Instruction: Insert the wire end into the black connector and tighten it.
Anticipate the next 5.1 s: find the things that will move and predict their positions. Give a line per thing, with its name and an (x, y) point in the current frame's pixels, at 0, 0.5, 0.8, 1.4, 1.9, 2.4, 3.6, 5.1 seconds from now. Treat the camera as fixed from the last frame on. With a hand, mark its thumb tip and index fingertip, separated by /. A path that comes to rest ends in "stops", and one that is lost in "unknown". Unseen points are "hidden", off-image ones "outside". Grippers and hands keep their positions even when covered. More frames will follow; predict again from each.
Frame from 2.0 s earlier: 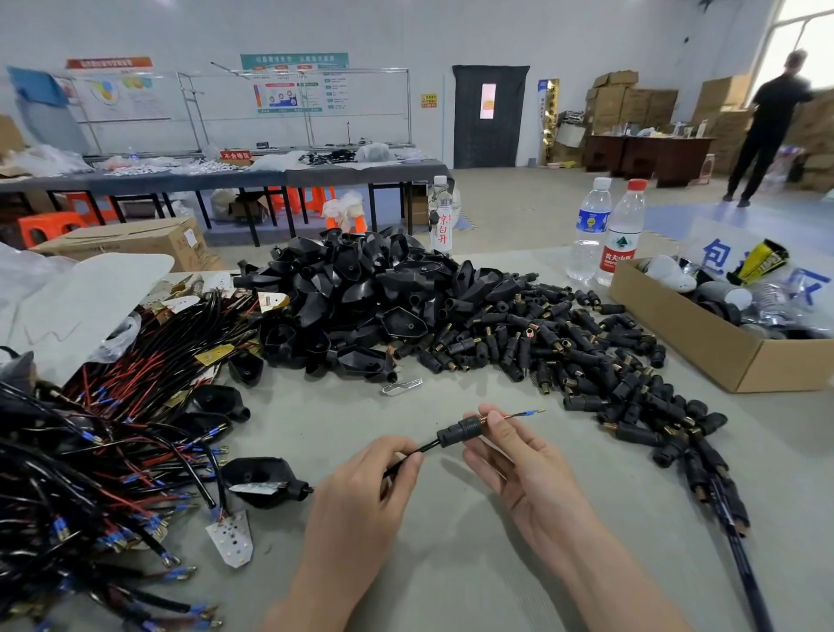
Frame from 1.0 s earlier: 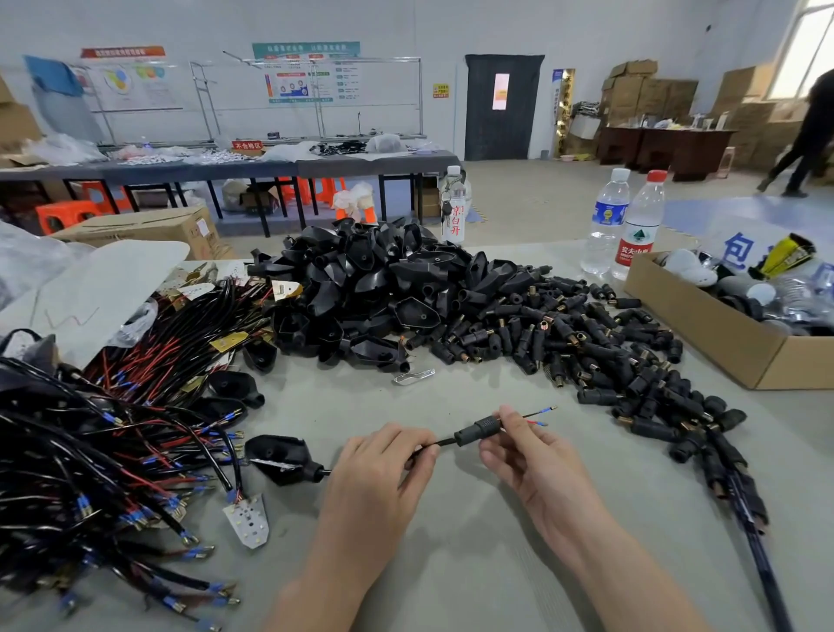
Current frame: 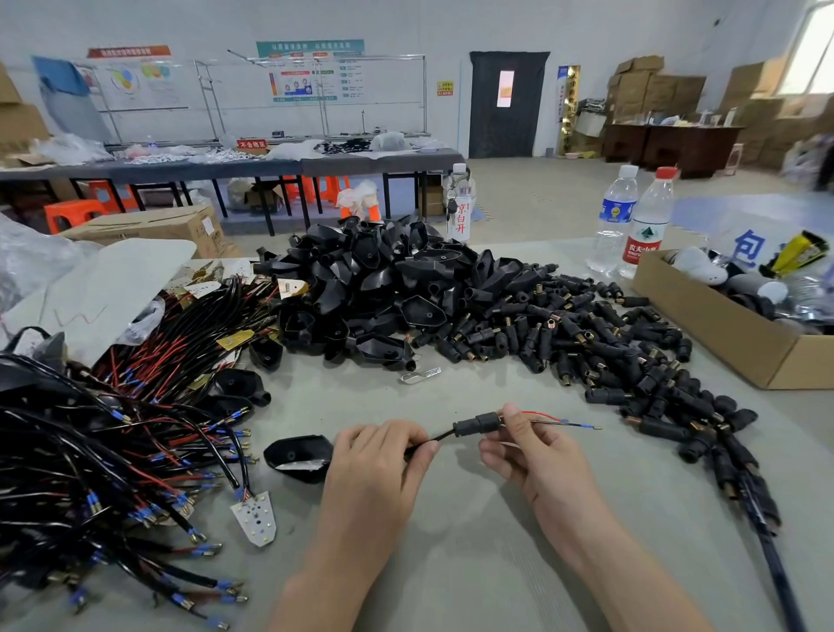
black housing with wired LED board: (301, 457) (302, 459) (304, 459) (308, 456) (320, 460) (380, 442) (413, 456) (417, 461)
black cylindrical connector: (477, 425) (467, 430) (462, 432) (469, 427) (452, 440) (427, 435) (464, 436) (473, 439)
left hand: (432, 442)/(423, 447) (430, 436)/(425, 447) (429, 435)/(429, 445) (414, 442)/(423, 444) (443, 458)/(441, 439) (411, 442)/(409, 440) (424, 466)/(426, 436) (442, 468)/(448, 443)
right hand: (507, 406)/(489, 425) (494, 410)/(475, 422) (490, 414)/(474, 419) (492, 410)/(483, 417) (479, 419)/(462, 429) (574, 386)/(550, 393) (488, 421)/(482, 420) (497, 408)/(494, 434)

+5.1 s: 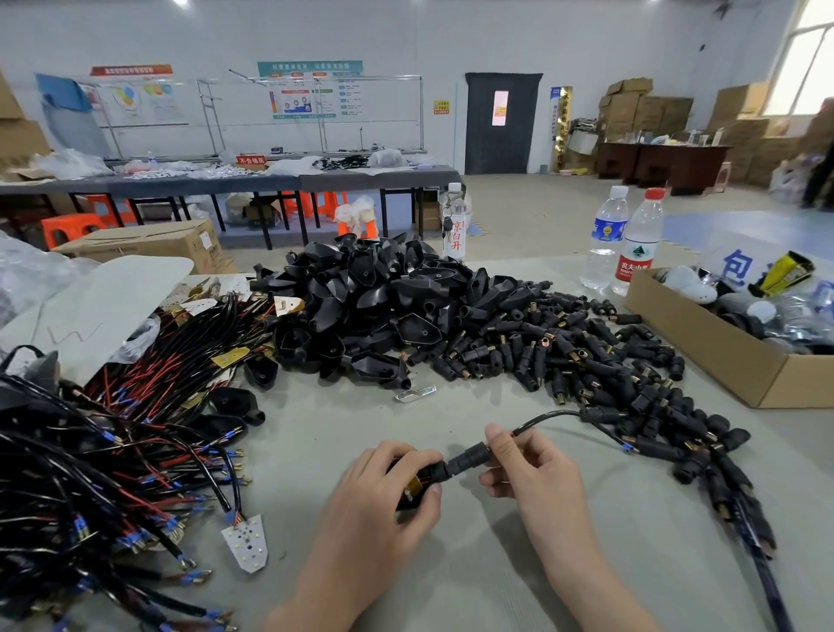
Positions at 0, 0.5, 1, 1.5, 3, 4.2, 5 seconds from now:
black cylindrical connector: (468, 460) (469, 463) (449, 469) (449, 467) (435, 473) (454, 464) (454, 464)
right hand: (491, 429)/(488, 455) (492, 429)/(496, 455) (483, 436)/(487, 463) (488, 431)/(488, 456) (471, 447)/(472, 453) (478, 447)/(477, 442) (489, 441)/(486, 448)

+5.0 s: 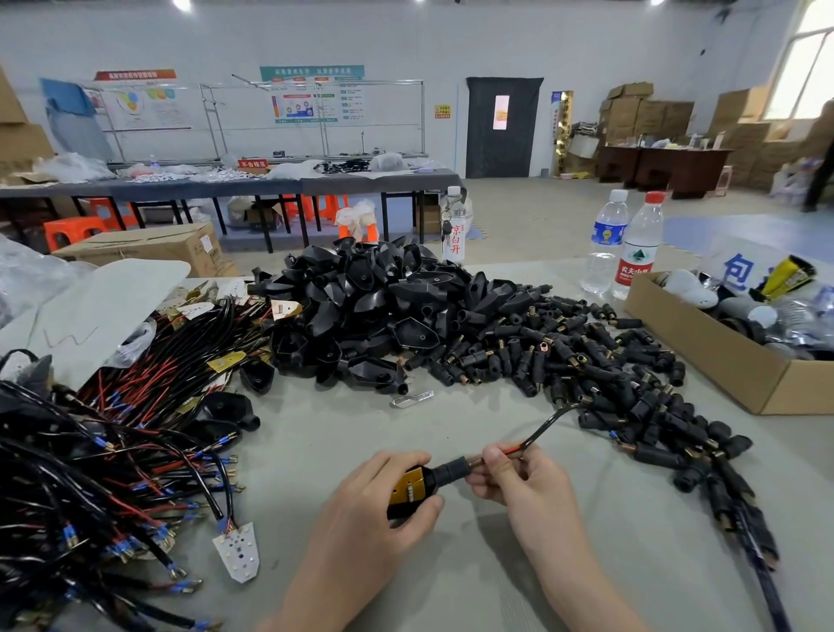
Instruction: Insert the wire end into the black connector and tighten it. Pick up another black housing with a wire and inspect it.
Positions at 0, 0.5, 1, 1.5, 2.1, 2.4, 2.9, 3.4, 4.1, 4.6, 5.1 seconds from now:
black housing with wired LED board: (409, 491) (404, 461) (242, 449) outside outside outside hidden hidden hidden hidden hidden
black cylindrical connector: (451, 472) (456, 457) (296, 464) outside hidden hidden hidden hidden hidden hidden hidden
black wire with yellow LED board: hidden hidden hidden hidden hidden hidden hidden hidden (196, 369) (168, 225) (263, 383)
black plastic housing: hidden hidden hidden hidden hidden hidden hidden hidden (380, 373) (380, 373) (429, 402)
left hand: (442, 504)/(432, 462) (434, 481)/(405, 433) (326, 461)/(349, 472) outside (133, 441)/(138, 398) (331, 469)/(339, 436) (388, 457)/(393, 436) (232, 369)/(223, 357) (177, 367)/(165, 387) (163, 191)/(177, 213) (216, 363)/(229, 363)
right hand: (486, 448)/(483, 455) (500, 442)/(493, 449) (350, 472)/(335, 474) outside (288, 422)/(265, 405) (418, 442)/(401, 424) (459, 437)/(441, 419) (461, 432)/(446, 412) (464, 429)/(450, 411) (396, 373)/(407, 350) (435, 396)/(428, 397)

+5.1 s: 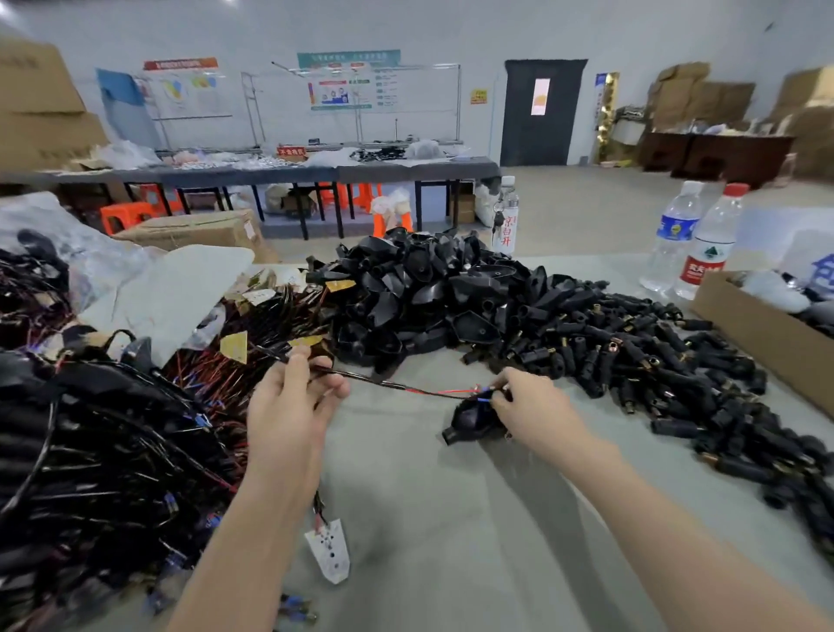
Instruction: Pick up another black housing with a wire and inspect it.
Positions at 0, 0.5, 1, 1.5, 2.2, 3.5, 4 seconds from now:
black wire with yellow LED board: (341, 374) (422, 433) (426, 438) (424, 455) (412, 428) (414, 438) (423, 456)
black plastic housing: (495, 400) (597, 425) (573, 425) (544, 461) (531, 470) (517, 469) (506, 470)
black plastic housing: (469, 422) (639, 512) stops
left hand: (298, 353)/(311, 353) (375, 421)/(388, 413) (372, 428)/(387, 422) (372, 421)/(392, 414) (356, 416)/(374, 407) (347, 416)/(365, 408) (380, 423)/(391, 416)
right hand: (501, 393)/(493, 395) (620, 457)/(610, 421) (606, 451)/(596, 423) (584, 474)/(571, 444) (568, 482)/(550, 459) (562, 480)/(551, 454) (557, 486)/(544, 459)

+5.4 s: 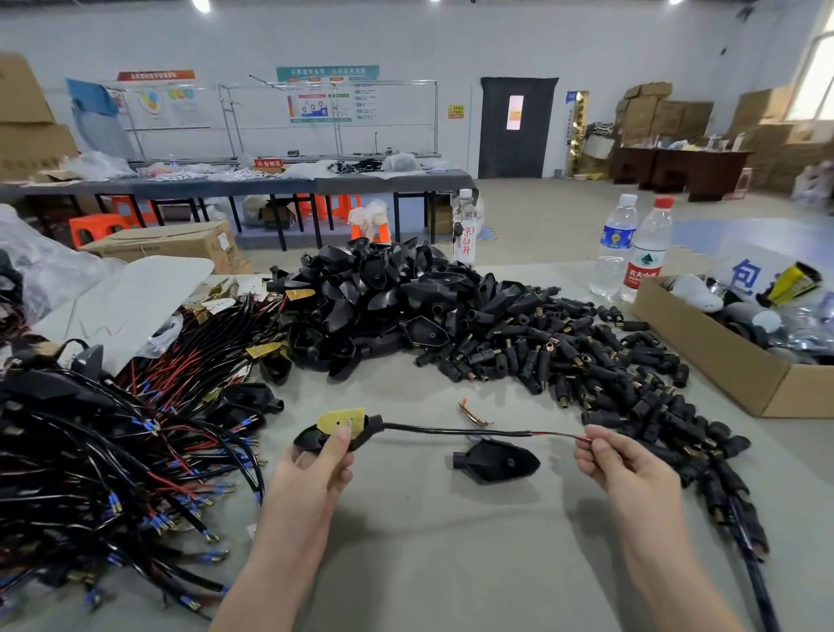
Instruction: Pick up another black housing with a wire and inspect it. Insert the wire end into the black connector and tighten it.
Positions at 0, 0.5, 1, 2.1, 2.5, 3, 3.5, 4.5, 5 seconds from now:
black wire with yellow LED board: (450, 431) (420, 468) (340, 523) (324, 517) (322, 518) (322, 518) (325, 518) (325, 500) (322, 505)
black plastic housing: (339, 434) (274, 468) (267, 459) (265, 453) (268, 451) (270, 448) (270, 450) (279, 463) (281, 464)
black cylindrical connector: hidden hidden hidden (493, 460) (497, 470) (491, 479) (439, 504) (473, 474) (471, 477)
left hand: (347, 431)/(345, 431) (443, 463)/(441, 430) (454, 478)/(461, 486) (405, 444)/(406, 459) (405, 443)/(404, 456) (417, 451)/(411, 465) (406, 440)/(409, 454) (428, 485)/(419, 499) (428, 478)/(418, 491)
right hand: (598, 442)/(583, 430) (503, 456)/(501, 435) (541, 423)/(531, 404) (498, 462)/(485, 445) (496, 475)/(472, 463) (498, 490)/(467, 470) (455, 508)/(434, 488) (497, 469)/(487, 460) (495, 473)/(484, 457)

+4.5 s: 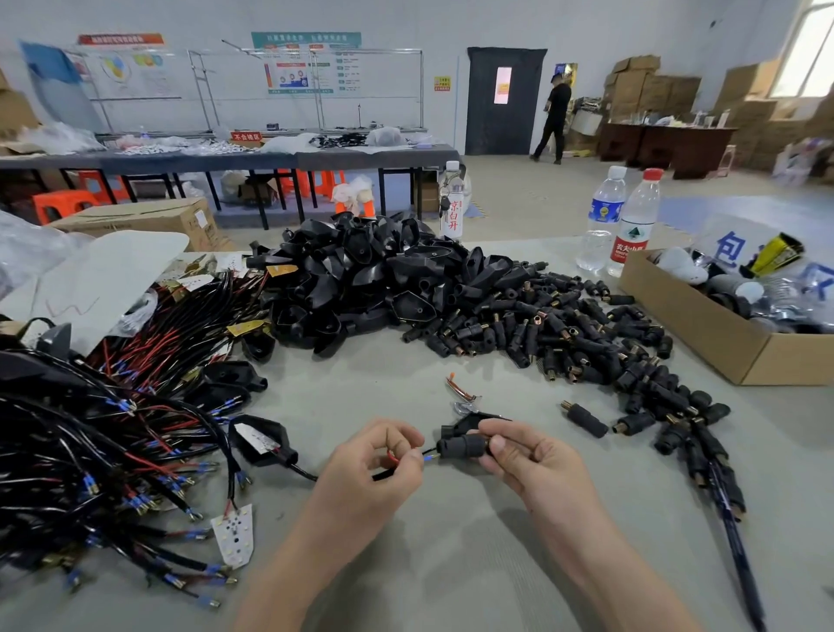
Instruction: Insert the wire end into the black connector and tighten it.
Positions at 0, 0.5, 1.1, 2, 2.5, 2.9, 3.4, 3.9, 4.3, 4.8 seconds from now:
black wire with yellow LED board: (311, 477) (308, 481) (316, 490) (310, 496) (307, 494) (314, 494) (313, 489) (315, 484) (324, 484) (316, 489)
left hand: (417, 458)/(408, 473) (418, 452)/(407, 465) (433, 454)/(424, 464) (415, 441)/(421, 446) (424, 446)/(425, 445) (425, 460)/(425, 466) (425, 444)/(429, 428) (425, 445)/(423, 445) (425, 436)/(427, 447) (428, 442)/(425, 449)
right hand: (487, 441)/(476, 433) (485, 446)/(473, 429) (486, 449)/(472, 442) (480, 450)/(466, 436) (484, 443)/(475, 432) (486, 440)/(475, 430) (490, 437)/(473, 428) (491, 434)/(475, 430) (492, 423)/(479, 422) (490, 431)/(472, 428)

